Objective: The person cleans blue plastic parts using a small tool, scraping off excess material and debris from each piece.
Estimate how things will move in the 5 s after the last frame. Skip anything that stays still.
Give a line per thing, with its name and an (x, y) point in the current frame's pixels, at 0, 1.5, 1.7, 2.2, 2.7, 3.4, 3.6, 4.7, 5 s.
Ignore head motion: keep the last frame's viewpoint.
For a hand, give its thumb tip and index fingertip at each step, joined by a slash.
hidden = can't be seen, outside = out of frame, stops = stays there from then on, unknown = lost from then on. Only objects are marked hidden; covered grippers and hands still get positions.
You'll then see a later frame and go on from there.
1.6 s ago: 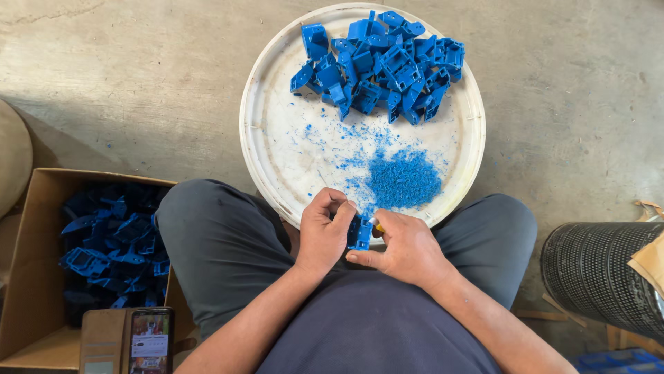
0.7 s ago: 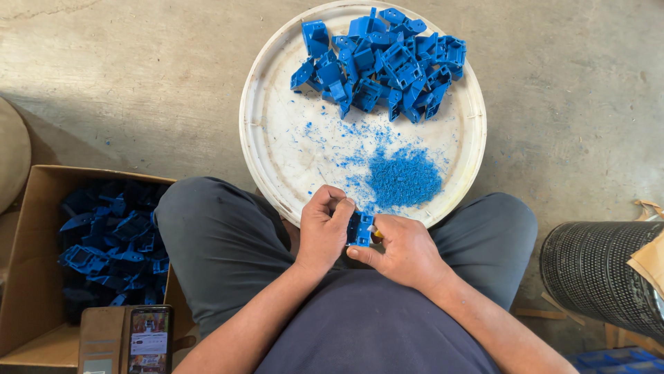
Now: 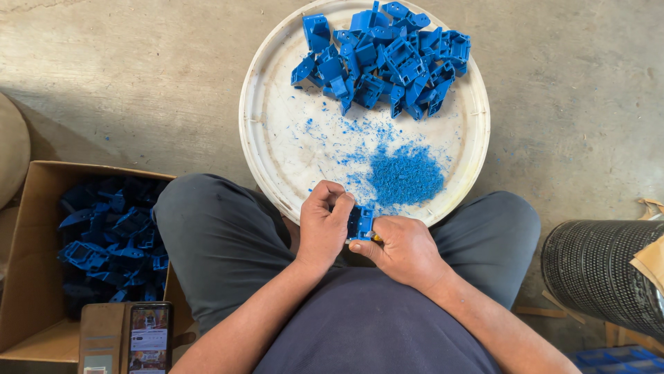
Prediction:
blue plastic part: (361, 223) (353, 217) (353, 216) (353, 217) (354, 216) (350, 208) stops
yellow utility knife: (376, 236) (376, 213) (375, 210) (373, 212) (374, 219) (369, 208) (369, 211) (369, 214) (370, 217)
left hand: (349, 195)/(348, 197) (344, 188)/(353, 203) (344, 188)/(352, 203) (345, 189)/(353, 202) (345, 190)/(353, 206) (338, 189)/(348, 203) (339, 188)/(349, 203) (344, 208)/(341, 200) (344, 208)/(341, 200)
right hand: (350, 247)/(377, 243) (347, 230)/(377, 218) (346, 227)/(376, 215) (347, 228)/(376, 217) (351, 225)/(379, 226) (345, 222)/(375, 213) (349, 224)/(372, 215) stops

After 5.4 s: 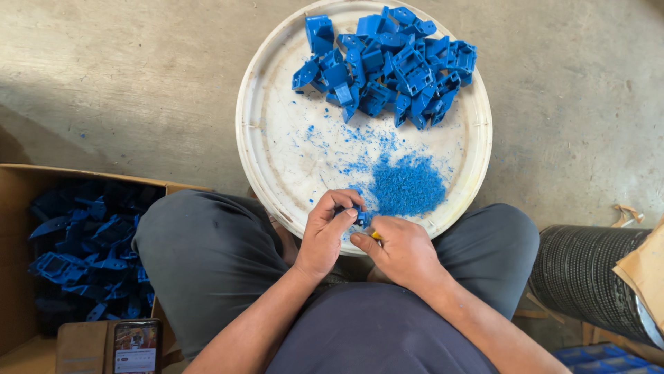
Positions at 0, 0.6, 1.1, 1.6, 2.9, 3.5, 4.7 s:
blue plastic part: (359, 218) (356, 234) (358, 232) (358, 231) (386, 201) (392, 200) (353, 218)
yellow utility knife: (376, 236) (377, 227) (376, 230) (370, 231) (410, 198) (413, 205) (381, 226)
left hand: (353, 215)/(350, 211) (355, 203)/(357, 217) (359, 203)/(359, 219) (358, 202)/(358, 218) (385, 176)/(386, 191) (388, 176)/(390, 190) (349, 187)/(350, 199)
right hand: (351, 239)/(373, 237) (347, 269)/(373, 228) (348, 262)/(378, 232) (350, 257)/(377, 234) (384, 231)/(409, 201) (387, 227)/(417, 213) (353, 251)/(376, 229)

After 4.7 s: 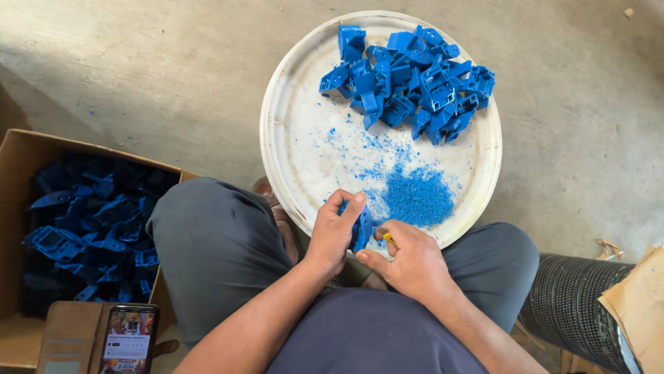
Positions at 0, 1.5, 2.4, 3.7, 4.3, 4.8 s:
yellow utility knife: (387, 237) (390, 219) (399, 256) (386, 242) (387, 245) (386, 233)
left hand: (359, 195)/(358, 208) (357, 197)/(361, 206) (358, 196)/(360, 211) (373, 209)/(367, 214) (357, 196)/(354, 204) (353, 196)/(353, 207)
right hand: (358, 259)/(381, 240) (398, 217)/(399, 220) (375, 251)/(385, 251) (359, 264)/(383, 242) (363, 254)/(385, 253) (361, 253)/(381, 234)

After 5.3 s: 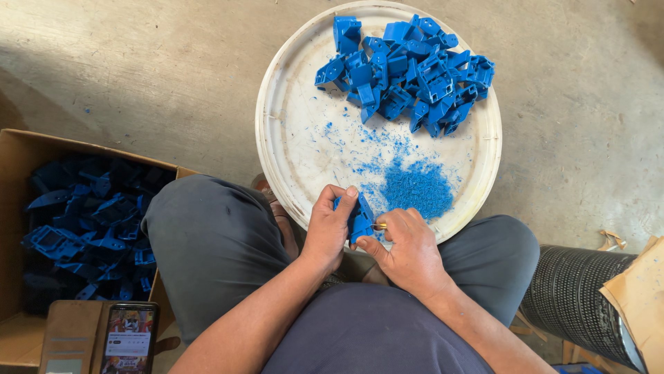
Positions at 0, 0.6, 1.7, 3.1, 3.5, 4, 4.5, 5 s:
left hand: (351, 189)/(349, 201) (350, 189)/(351, 201) (353, 189)/(350, 203) (351, 188)/(349, 203) (352, 190)/(350, 205) (354, 191)/(350, 204) (364, 198)/(356, 209) (362, 196)/(357, 207)

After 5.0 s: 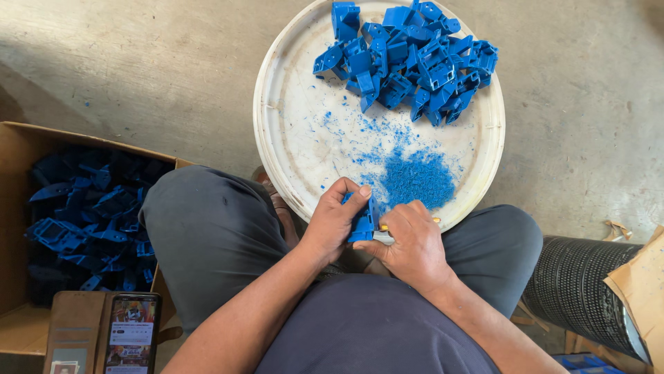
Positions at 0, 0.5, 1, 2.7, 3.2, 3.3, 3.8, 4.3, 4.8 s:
blue plastic part: (361, 219) (365, 220) (371, 240) (377, 139) (384, 147) (385, 149) (392, 156) (376, 163) (382, 166)
yellow utility knife: (385, 228) (385, 242) (404, 260) (395, 184) (401, 194) (402, 196) (409, 205) (382, 193) (377, 196)
left hand: (366, 188)/(361, 199) (361, 188)/(357, 201) (381, 212)/(371, 226) (362, 119)/(365, 119) unknown
right hand: (356, 249)/(385, 232) (356, 252)/(387, 245) (387, 261)/(381, 257) (404, 174)/(392, 161) unknown

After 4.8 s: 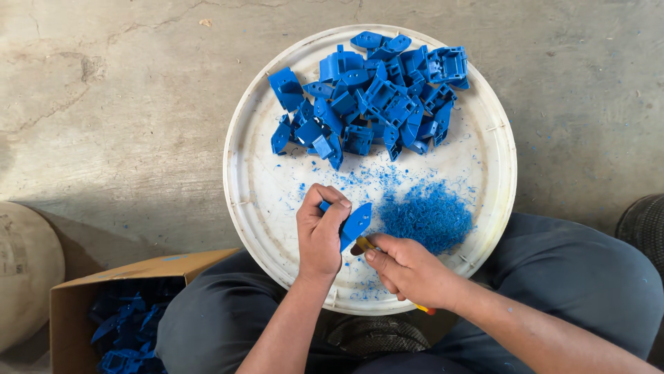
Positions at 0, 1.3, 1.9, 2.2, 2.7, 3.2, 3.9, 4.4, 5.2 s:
yellow utility knife: (367, 246) (370, 234) (365, 240) (370, 244) (374, 215) (370, 238) (364, 250) (374, 247) (402, 202)
left hand: (345, 204)/(340, 208) (340, 202)/(335, 206) (338, 201)/(334, 205) (337, 200)/(332, 204) (337, 195)/(340, 185) (342, 200)/(338, 209) (337, 206)/(331, 215) (336, 206)/(331, 213) (380, 242)/(365, 202)
right hand: (368, 254)/(362, 263) (373, 246)/(369, 231) (372, 253)/(362, 236) (376, 258)/(365, 240) (383, 229)/(369, 219) (374, 253)/(369, 236) (369, 261)/(362, 250) (376, 261)/(371, 250) (406, 211)/(391, 205)

